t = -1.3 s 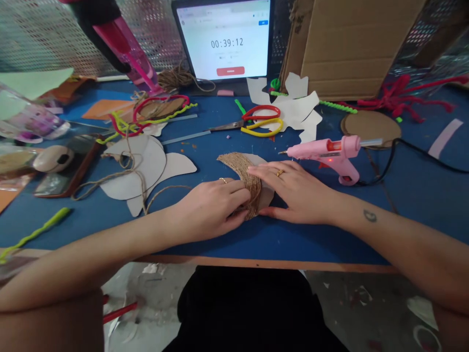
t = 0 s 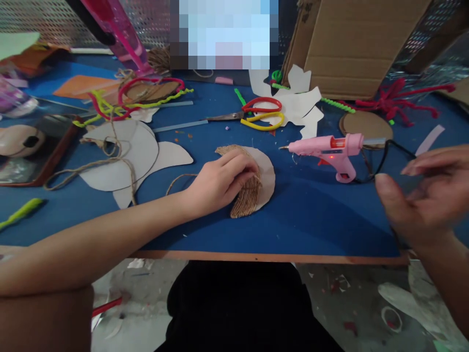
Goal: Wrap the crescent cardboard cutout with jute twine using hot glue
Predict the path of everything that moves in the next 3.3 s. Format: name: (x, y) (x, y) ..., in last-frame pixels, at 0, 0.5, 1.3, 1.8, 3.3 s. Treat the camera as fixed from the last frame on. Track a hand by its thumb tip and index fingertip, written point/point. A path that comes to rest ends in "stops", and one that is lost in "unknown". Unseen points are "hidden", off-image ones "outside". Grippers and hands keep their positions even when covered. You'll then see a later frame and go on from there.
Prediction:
pink hot glue gun: (330, 152) (329, 150) (316, 192) hidden (313, 213)
right hand: (370, 180)/(415, 174) (323, 171)/(323, 159) (315, 208)/(330, 215) unknown

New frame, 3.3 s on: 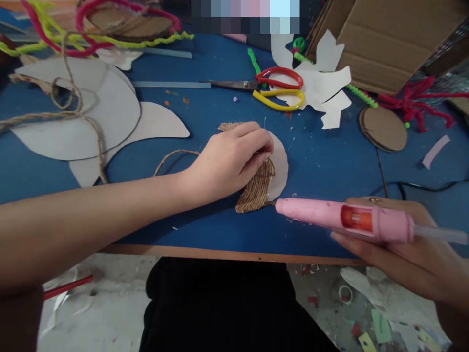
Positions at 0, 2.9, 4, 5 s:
twine-covered crescent cardboard cutout: (265, 169) (267, 159) (262, 163) (259, 164)
jute twine strand: (163, 160) (158, 167) (162, 185) (157, 191)
pink hot glue gun: (350, 219) (358, 137) stops
left hand: (262, 151)/(267, 157) (270, 183)/(272, 184) (256, 234)/(263, 225) (252, 235)/(258, 226)
right hand: (336, 227)/(358, 236) (409, 160)/(426, 160) (269, 175)/(262, 167) (264, 191)/(262, 168)

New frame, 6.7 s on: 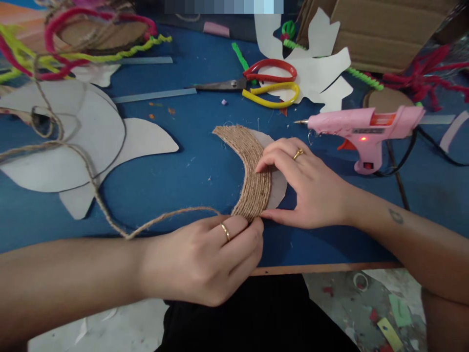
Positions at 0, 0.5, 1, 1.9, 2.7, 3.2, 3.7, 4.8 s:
jute twine strand: (154, 221) (153, 218) (151, 219) (149, 221) (151, 223) (150, 223) (137, 235) hidden
right hand: (262, 212)/(260, 175) (263, 211)/(261, 175) (271, 179)/(262, 175) (261, 203)/(260, 176) (261, 215)/(263, 177) (259, 215)/(264, 178) (271, 190)/(263, 178) (294, 165)/(273, 149)

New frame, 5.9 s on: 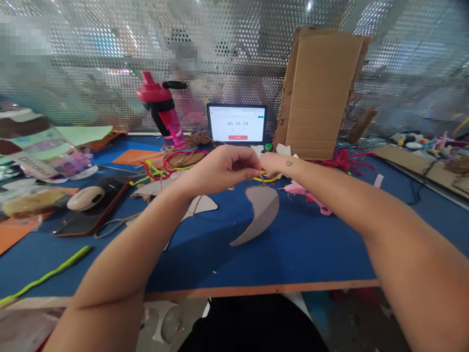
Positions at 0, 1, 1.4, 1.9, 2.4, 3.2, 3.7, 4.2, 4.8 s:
twine-covered crescent cardboard cutout: (262, 210) (266, 213) (268, 215) (271, 216) (276, 215) stops
jute twine strand: (253, 176) (264, 180) (265, 182) (266, 186) (265, 187) (261, 188) stops
scissors with red and yellow handles: (264, 174) (372, 204) (340, 210) (325, 214) (324, 213) (321, 217) stops
left hand: (261, 174)/(260, 178) (262, 177)/(262, 180) (265, 177)/(265, 180) (272, 181)/(270, 185) (271, 180)/(270, 186) stops
right hand: (252, 168)/(251, 162) (360, 224)/(356, 201) (333, 229)/(343, 213) (320, 232)/(330, 218) (321, 228)/(336, 219) (321, 229)/(324, 210) (324, 230)/(336, 223) (325, 227)/(328, 214) (320, 236)/(334, 218)

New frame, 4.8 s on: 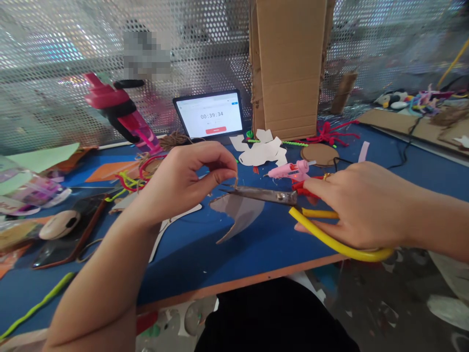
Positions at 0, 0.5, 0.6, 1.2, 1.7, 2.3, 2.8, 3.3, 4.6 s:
twine-covered crescent cardboard cutout: (244, 210) (241, 211) (241, 211) (243, 210) (247, 205) (256, 200) (251, 216) (251, 218) (249, 212)
jute twine strand: (236, 181) (227, 184) (227, 185) (234, 179) (214, 190) (198, 199) stops
scissors with red and yellow handles: (297, 200) (288, 196) (288, 196) (293, 196) (296, 195) (300, 189) (294, 212) (290, 218) (293, 204)
left hand: (231, 169)/(233, 177) (231, 172)/(235, 181) (230, 173)/(234, 181) (226, 166)/(229, 174) (226, 157)/(226, 152) (247, 201)/(250, 204) (242, 214)/(232, 228) (239, 216)/(229, 231) (236, 211)/(229, 225)
right hand: (297, 220)/(313, 198) (285, 232)/(304, 192) (285, 225)/(307, 193) unknown

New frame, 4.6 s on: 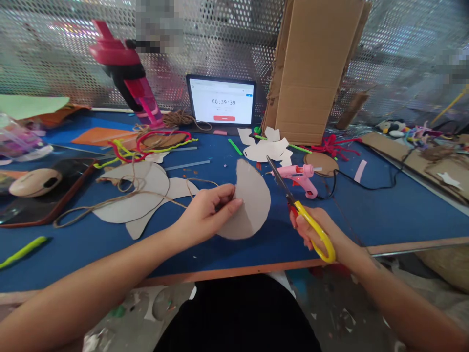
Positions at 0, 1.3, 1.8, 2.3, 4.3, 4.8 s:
twine-covered crescent cardboard cutout: (250, 204) (245, 218) (245, 218) (245, 218) (255, 211) (255, 212)
jute twine strand: (191, 180) hidden (179, 200) (181, 203) (185, 193) (183, 199)
pink hot glue gun: (300, 175) (300, 175) (300, 175) (300, 175) (302, 178) (287, 180)
scissors with red and yellow handles: (295, 203) (280, 203) (231, 151) hidden (228, 152) (228, 152)
right hand: (292, 219)/(297, 228) (282, 212)/(289, 207) (239, 160)/(244, 151) unknown

